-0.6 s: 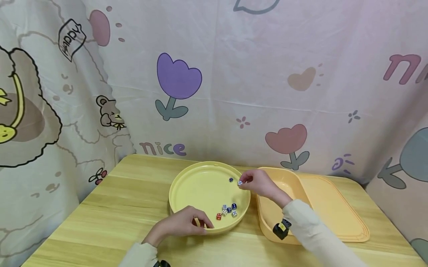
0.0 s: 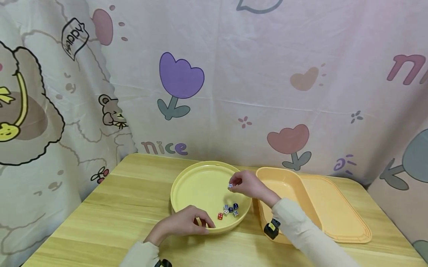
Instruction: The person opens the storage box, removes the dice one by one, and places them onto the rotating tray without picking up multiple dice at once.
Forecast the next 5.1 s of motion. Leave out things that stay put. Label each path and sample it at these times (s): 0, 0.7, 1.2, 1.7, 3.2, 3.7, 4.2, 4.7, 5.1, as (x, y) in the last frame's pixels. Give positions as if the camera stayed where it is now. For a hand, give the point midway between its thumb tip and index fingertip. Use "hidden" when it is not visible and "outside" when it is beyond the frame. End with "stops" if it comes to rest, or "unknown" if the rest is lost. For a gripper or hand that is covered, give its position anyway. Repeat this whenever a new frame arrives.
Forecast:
white die with blue pips: (231, 185) (228, 195) stops
white die with blue pips: hidden hidden hidden (261, 189) (261, 188) (261, 188) (261, 189) (263, 180) (256, 176)
right hand: (226, 189) (225, 191) (236, 180) (254, 178) (258, 192) (258, 193) (258, 192) (259, 185) (252, 180)

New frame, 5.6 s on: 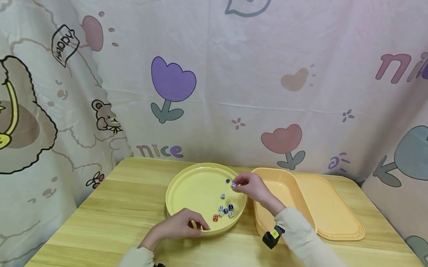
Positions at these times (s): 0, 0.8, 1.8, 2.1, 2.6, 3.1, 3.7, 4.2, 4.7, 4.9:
white die with blue pips: (234, 184) (222, 201) (224, 218) stops
white die with blue pips: (256, 195) (256, 195) (256, 195) (256, 195) (256, 195) (256, 195) (257, 196) (256, 195) (260, 185) (259, 183)
right hand: (229, 189) (216, 206) (223, 199) (232, 185) (251, 182) (253, 194) (253, 200) (253, 200) (256, 190) (255, 189)

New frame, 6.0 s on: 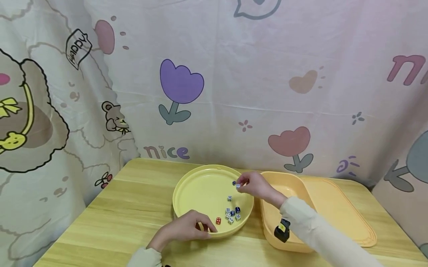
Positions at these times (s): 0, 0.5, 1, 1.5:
white die with blue pips: (238, 185) (232, 188) (230, 192) (227, 207)

